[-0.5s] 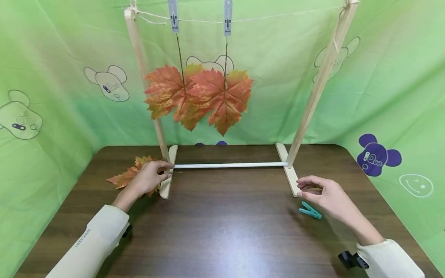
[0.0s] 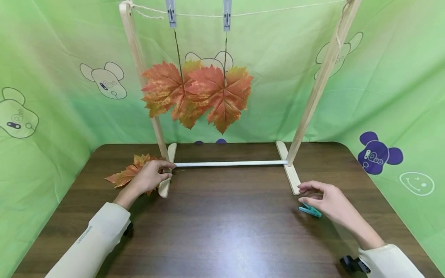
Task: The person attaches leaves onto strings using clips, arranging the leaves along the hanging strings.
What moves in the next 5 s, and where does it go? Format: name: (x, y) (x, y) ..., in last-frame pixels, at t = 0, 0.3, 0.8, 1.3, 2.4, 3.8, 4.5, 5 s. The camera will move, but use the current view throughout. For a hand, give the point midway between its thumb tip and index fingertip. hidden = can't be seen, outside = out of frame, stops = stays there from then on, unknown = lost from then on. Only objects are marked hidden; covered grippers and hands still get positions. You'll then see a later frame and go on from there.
orange maple leaf: (133, 172) (133, 172) (133, 172) (132, 173) (130, 182) (139, 194) (151, 196) (161, 192)
teal clothespin: (310, 210) (310, 210) (310, 210) (307, 207) (306, 206) (302, 198) (300, 186) (297, 177)
left hand: (186, 170) (187, 172) (186, 174) (184, 174) (185, 175) (185, 174) (198, 173) (206, 169)
right hand: (309, 194) (310, 198) (310, 202) (311, 205) (313, 206) (312, 199) (308, 187) (306, 178)

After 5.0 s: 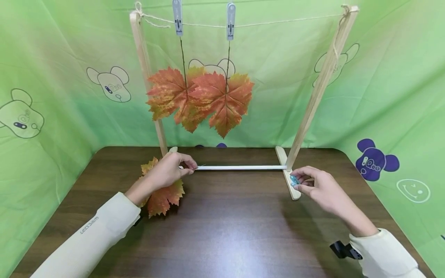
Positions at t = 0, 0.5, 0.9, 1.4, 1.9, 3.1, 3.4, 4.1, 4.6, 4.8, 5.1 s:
orange maple leaf: (163, 193) (178, 189) (191, 188) (205, 188) (222, 185) (255, 166) (263, 160) (273, 143) (279, 131) (281, 126) (285, 119)
teal clothespin: (296, 181) (294, 172) (294, 164) (295, 156) (297, 148) (305, 109) (304, 97) (307, 70) (306, 51) (308, 40) (310, 29)
left hand: (207, 171) (220, 166) (233, 164) (246, 160) (259, 152) (284, 124) (288, 115) (297, 95) (305, 80) (307, 73) (308, 64)
right hand: (304, 182) (303, 173) (304, 164) (304, 153) (306, 145) (316, 105) (315, 92) (318, 64) (322, 39) (324, 29) (326, 17)

